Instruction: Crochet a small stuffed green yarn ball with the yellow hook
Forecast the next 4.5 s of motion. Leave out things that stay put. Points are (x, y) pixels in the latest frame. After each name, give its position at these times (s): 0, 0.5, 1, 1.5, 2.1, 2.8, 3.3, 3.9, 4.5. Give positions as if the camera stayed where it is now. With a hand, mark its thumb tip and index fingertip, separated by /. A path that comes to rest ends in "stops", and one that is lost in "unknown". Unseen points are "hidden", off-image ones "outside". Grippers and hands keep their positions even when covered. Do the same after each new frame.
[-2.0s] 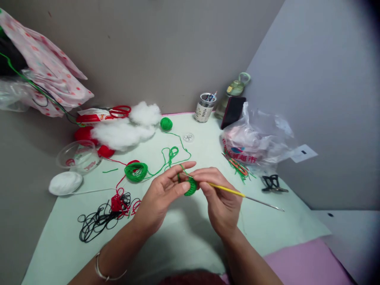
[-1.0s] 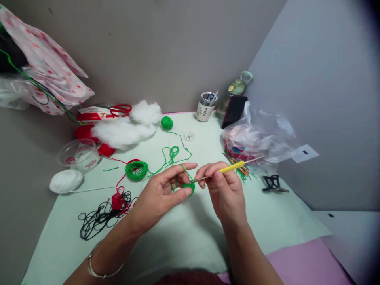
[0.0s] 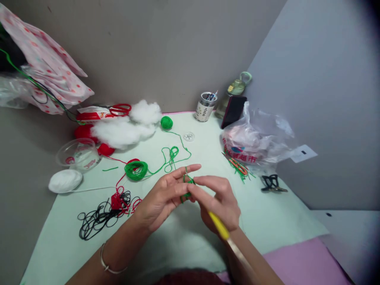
yellow-handled crochet hook: (219, 226) (224, 197) (226, 179) (274, 172) (199, 168) stops
small green crocheted piece: (188, 188) (189, 184) (190, 187) (195, 234) (185, 189) hidden hidden hidden (180, 209)
elongated clump of white stuffing: (145, 112) (145, 112) (145, 112) (145, 112) (145, 112) (139, 112) (158, 99) (151, 115) (151, 115)
left hand: (192, 182)/(197, 165) (196, 180)/(194, 162) (195, 182)/(193, 176) (205, 237)/(204, 228) (179, 204)/(184, 194) unknown
right hand: (198, 190)/(186, 188) (196, 182)/(187, 178) (205, 176)/(198, 177) (244, 158)/(235, 158) (217, 163)/(214, 158) (140, 114)/(141, 106) (160, 98)/(163, 94) (136, 134)/(136, 128) (176, 135)/(176, 138)

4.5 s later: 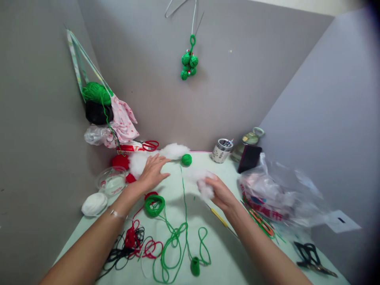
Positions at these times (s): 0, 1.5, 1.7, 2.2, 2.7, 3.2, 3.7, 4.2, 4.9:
small green crocheted piece: (195, 267) (195, 267) (195, 267) (196, 265) (204, 242) (195, 218) (184, 207) (192, 213) (201, 219)
small wad of white stuffing: (204, 185) (210, 225) (196, 211) (171, 210) (183, 221) (181, 218) (171, 213) (177, 212) (194, 206)
left hand: (173, 171)/(174, 164) (217, 232)/(224, 218) (199, 210)/(201, 207) (182, 194)/(174, 207) (200, 237)/(199, 218) (194, 220)/(192, 218) (185, 208)/(179, 208) (194, 217)/(183, 209) (198, 209)/(195, 203)
right hand: (199, 178)/(197, 180) (207, 217)/(203, 219) (209, 224)/(200, 215) (205, 264)/(187, 264) (208, 229)/(208, 235) (205, 230)/(205, 238) (223, 205)/(220, 210) (195, 215)/(198, 220) (206, 214)/(210, 224)

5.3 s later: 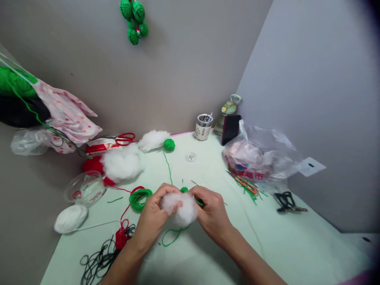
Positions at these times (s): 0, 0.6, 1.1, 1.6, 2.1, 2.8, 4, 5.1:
small green crocheted piece: (185, 192) (181, 195) (177, 196) (193, 189) (185, 194) (176, 197) (186, 194) (182, 198)
small wad of white stuffing: (181, 208) (180, 212) (172, 211) (186, 209) (186, 226) (171, 210) (181, 212) (175, 211)
left hand: (183, 202)/(179, 196) (178, 202)/(178, 200) (176, 198)/(169, 198) (185, 206)/(188, 193) (184, 215)/(180, 210) (171, 204)/(171, 197) (183, 203)/(182, 197) (179, 199)/(177, 199)
right hand: (189, 197)/(188, 204) (189, 199)/(183, 206) (181, 206)/(178, 207) (192, 193)/(198, 204) (187, 194)/(190, 204) (178, 211)/(180, 216) (191, 201)/(195, 206) (184, 204)/(188, 210)

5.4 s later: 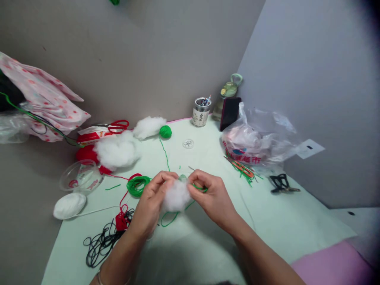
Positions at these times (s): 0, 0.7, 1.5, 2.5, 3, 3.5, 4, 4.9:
small green crocheted piece: (183, 179) (178, 181) (171, 183) (173, 181) (180, 181) (177, 181) (173, 185) (176, 185)
small wad of white stuffing: (176, 196) (174, 197) (168, 198) (173, 199) (178, 198) (174, 200) (171, 200) (172, 202)
left hand: (174, 178)/(174, 186) (177, 183)/(170, 183) (175, 183)/(166, 181) (173, 183)/(166, 181) (182, 186)/(174, 183) (176, 183)/(172, 181) (176, 184)/(166, 185) (177, 187)/(169, 186)
right hand: (189, 186)/(192, 192) (184, 189)/(186, 192) (178, 201)/(181, 202) (179, 186)/(179, 191) (186, 184)/(186, 190) (184, 188)/(186, 192) (181, 201)/(182, 204) (183, 195)/(183, 203)

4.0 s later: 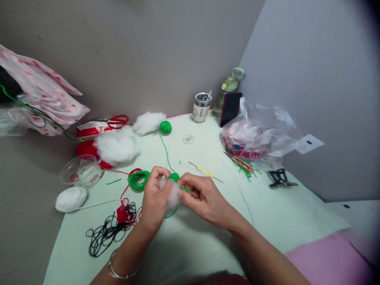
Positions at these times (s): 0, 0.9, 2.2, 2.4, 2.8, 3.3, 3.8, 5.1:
small green crocheted piece: (174, 178) (176, 179) (180, 175) (178, 175) (178, 175) (182, 172) (177, 175) (180, 174)
left hand: (176, 178)/(167, 179) (178, 180)/(169, 180) (179, 177)/(173, 179) (179, 177)/(170, 178) (178, 174)/(172, 178) (182, 179)/(175, 171) (176, 178)/(170, 177) (181, 179)/(174, 179)
right hand: (181, 193)/(183, 196) (184, 188)/(184, 196) (183, 180)/(194, 190) (181, 185)/(186, 190) (183, 184)/(187, 190) (185, 181)/(194, 190) (177, 185)/(190, 197) (186, 180)/(190, 191)

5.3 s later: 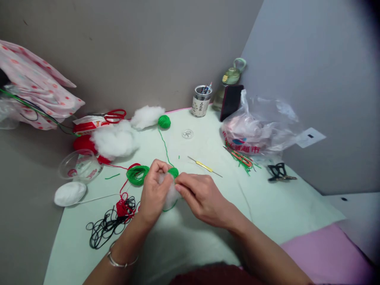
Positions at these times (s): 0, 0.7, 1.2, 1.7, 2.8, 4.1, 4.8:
small green crocheted piece: (173, 173) (173, 168) (178, 169) (178, 168) (179, 167) (176, 168) (175, 171)
small wad of white stuffing: (170, 191) (173, 185) (176, 190) (175, 188) (177, 187) (176, 185) (173, 189)
left hand: (174, 171)/(167, 174) (175, 170)/(166, 171) (180, 172)/(171, 173) (177, 168)/(172, 171) (182, 171)/(177, 167) (180, 170)/(176, 165) (175, 169)/(171, 171)
right hand: (178, 184)/(179, 193) (180, 174)/(180, 175) (182, 174)/(188, 182) (183, 173)/(187, 181) (183, 172)/(188, 181) (183, 173)/(187, 181) (179, 178)/(179, 182)

